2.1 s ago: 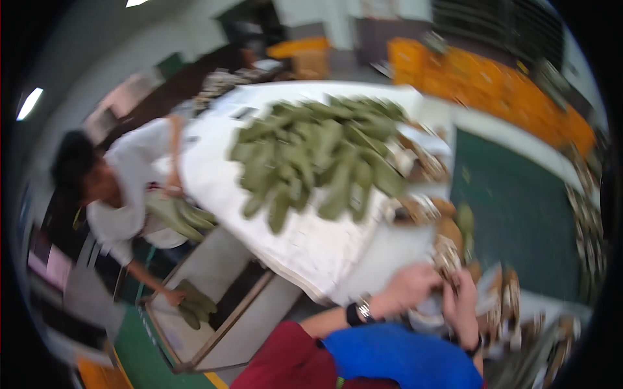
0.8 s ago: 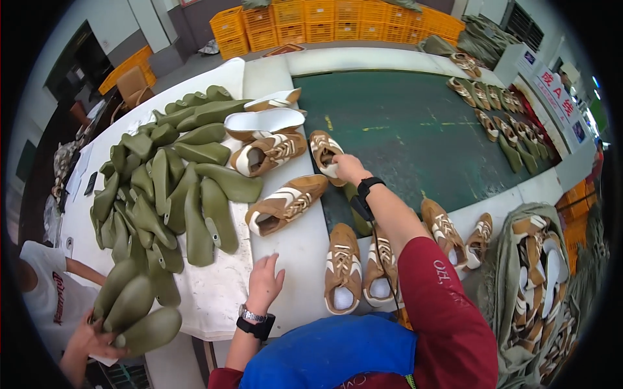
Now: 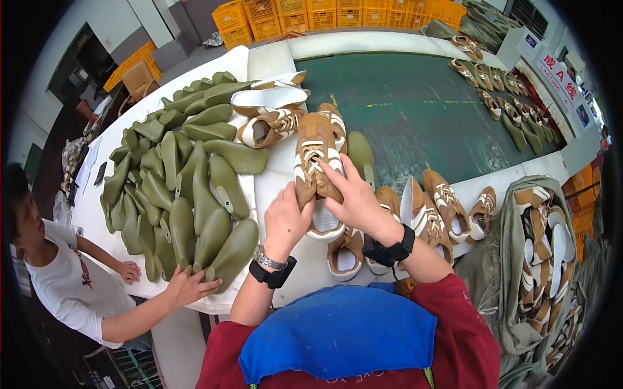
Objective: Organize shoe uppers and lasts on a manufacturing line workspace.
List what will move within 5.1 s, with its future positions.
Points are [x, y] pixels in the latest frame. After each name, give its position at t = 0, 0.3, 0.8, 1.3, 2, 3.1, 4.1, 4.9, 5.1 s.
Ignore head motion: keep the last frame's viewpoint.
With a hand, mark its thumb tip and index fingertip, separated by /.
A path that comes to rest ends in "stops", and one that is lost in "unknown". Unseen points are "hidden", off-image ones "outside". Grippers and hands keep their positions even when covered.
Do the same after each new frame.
brown and white shoe upper: [317, 170] [313, 191] [323, 219] [319, 217] [337, 214] [336, 83] stops
left hand: [305, 201]/[293, 180] [308, 218]/[302, 203] [302, 241]/[298, 222] [313, 253]/[322, 253] [302, 233]/[305, 198] [308, 254]/[306, 235] [240, 256]/[228, 241] [252, 261]/[234, 237] [216, 219]/[210, 202]
right hand: [328, 202]/[324, 163] [335, 222]/[327, 200] [342, 249]/[327, 251] [353, 227]/[351, 206] [384, 172]/[380, 175] [328, 113]/[326, 113] [533, 24]/[528, 15] [233, 213]/[228, 203] [246, 209]/[241, 203]

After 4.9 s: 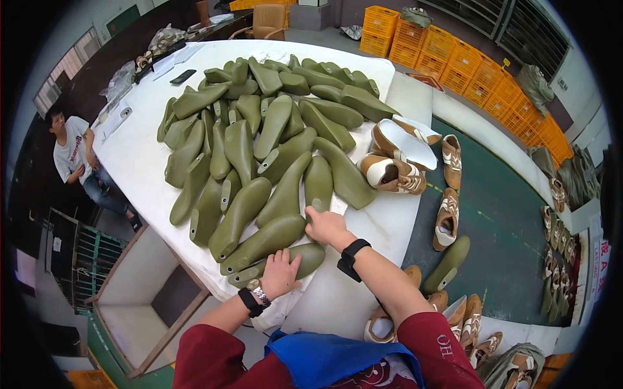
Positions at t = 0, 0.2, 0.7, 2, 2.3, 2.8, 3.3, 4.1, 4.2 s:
green plastic shoe last: [447, 265] [447, 265] [447, 265] [447, 265] [447, 265] [447, 265] [447, 265] [470, 264] [469, 264]
green plastic shoe last: [274, 124] [274, 124] [275, 124] [285, 145] [343, 234] [480, 227] [485, 181] stops
green plastic shoe last: [318, 187] [323, 193] [323, 197] [325, 202] stops
left hand: [295, 280]/[295, 249] [296, 229]/[298, 207] [276, 172]/[264, 163] [256, 146]/[272, 156] [301, 217]/[321, 242] [411, 229]/[425, 236] [360, 265]/[364, 265] [293, 274]/[297, 268] [285, 273]/[287, 266]
right hand: [308, 226]/[308, 213] [323, 231]/[321, 222] [325, 241]/[320, 229] [333, 234]/[331, 215] [403, 210]/[387, 210] [495, 261]/[488, 257] [480, 203]/[476, 203] [457, 271]/[462, 269] [460, 271]/[464, 269]

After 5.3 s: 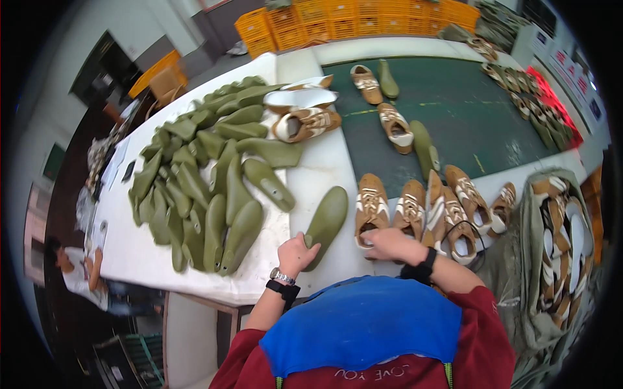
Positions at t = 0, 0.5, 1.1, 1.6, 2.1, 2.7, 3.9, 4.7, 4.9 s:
brown and white shoe upper: [371, 209] [401, 200] [410, 184] [387, 201] [368, 233] [371, 254] [337, 255] [343, 232] [345, 231]
green plastic shoe last: [325, 225] [364, 164] [378, 156] [403, 169] stops
left hand: [318, 247]/[302, 240] [360, 181]/[357, 162] [370, 171]/[364, 162] [364, 208]/[372, 195] [349, 231]/[365, 215] [366, 250]/[376, 244] [346, 215]/[352, 229] [347, 210]/[348, 213] [345, 206]/[346, 212]
right hand: [370, 251]/[367, 242] [405, 253]/[405, 239] [401, 244]/[405, 236] [387, 244]/[385, 230] [393, 235]/[390, 224] [432, 215]/[425, 230] [369, 230]/[374, 227] [359, 209]/[367, 208] [359, 209]/[366, 208]

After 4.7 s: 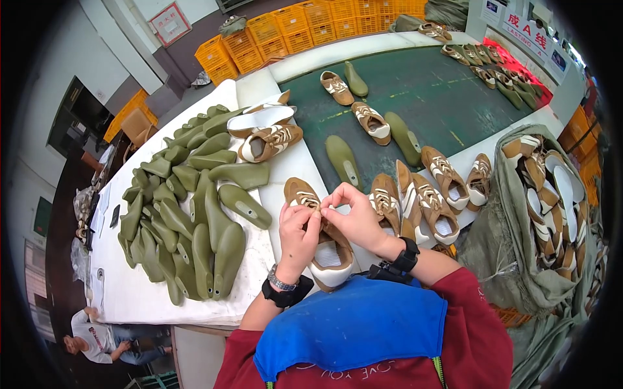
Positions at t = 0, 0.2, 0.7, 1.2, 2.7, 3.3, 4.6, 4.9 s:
brown and white shoe upper: [318, 235] [320, 234] [320, 234] [315, 235] [319, 233] [313, 207] [332, 151] [330, 148]
left hand: [316, 213]/[318, 216] [313, 210]/[316, 216] [313, 209]/[318, 206] [317, 213]/[319, 210] [306, 229]/[295, 200] [293, 217]/[281, 205] [284, 223]/[278, 210] [254, 166]/[245, 152]
right hand: [326, 210]/[334, 207] [326, 210]/[332, 208] [325, 207]/[317, 198] [316, 209]/[312, 201] [317, 233]/[309, 205] [333, 215]/[317, 211] [345, 167]/[340, 160] [347, 170]/[336, 163]

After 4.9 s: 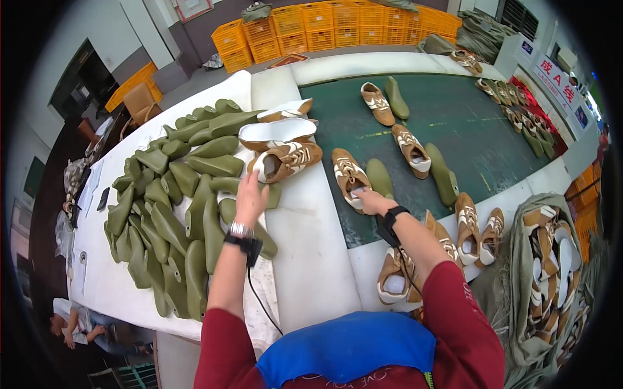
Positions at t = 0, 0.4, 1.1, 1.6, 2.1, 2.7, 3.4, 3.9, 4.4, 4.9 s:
brown and white shoe upper: [350, 179] [363, 176] stops
brown and white shoe upper: [285, 161] [301, 159] [288, 252] [287, 261] [309, 265] [337, 300] [370, 125] [338, 117] stops
left hand: [266, 189]/[257, 172] [274, 171]/[270, 168] [277, 257]/[269, 247] [276, 277]/[251, 265] [289, 276]/[296, 264] [313, 312]/[319, 312] [296, 268]/[296, 258] [274, 268]/[270, 261] [272, 239]/[246, 226] [201, 239]/[192, 229]
right hand: [364, 206]/[353, 194] [339, 206]/[338, 186] [298, 259]/[283, 252] [309, 276]/[290, 271] [331, 270]/[316, 255] [374, 252]/[370, 251] [396, 138]/[391, 140] [356, 134]/[357, 135] [306, 215]/[298, 212] [301, 248]/[292, 231]

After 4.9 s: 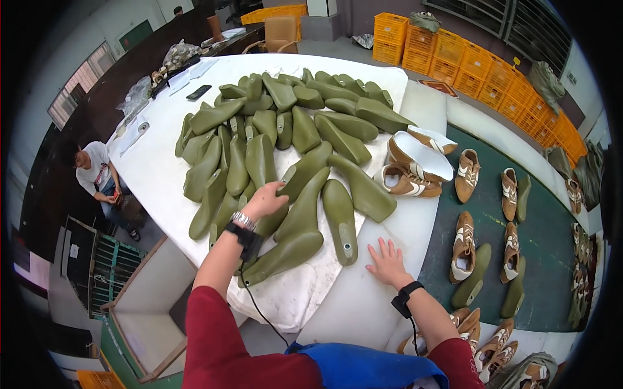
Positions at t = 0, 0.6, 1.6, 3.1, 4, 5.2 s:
green plastic shoe last: [340, 220] [340, 220] [340, 220] [340, 220] [400, 280] [439, 258]
green plastic shoe last: [305, 129] [301, 129] [463, 253] [491, 172] stops
green plastic shoe last: [284, 256] [284, 256] hidden [287, 250] [313, 273] [339, 275]
left hand: [289, 199]/[284, 183] [310, 137]/[298, 143] [431, 234]/[454, 223] [283, 265]/[274, 237] [297, 286]/[295, 261] [325, 281]/[321, 252]

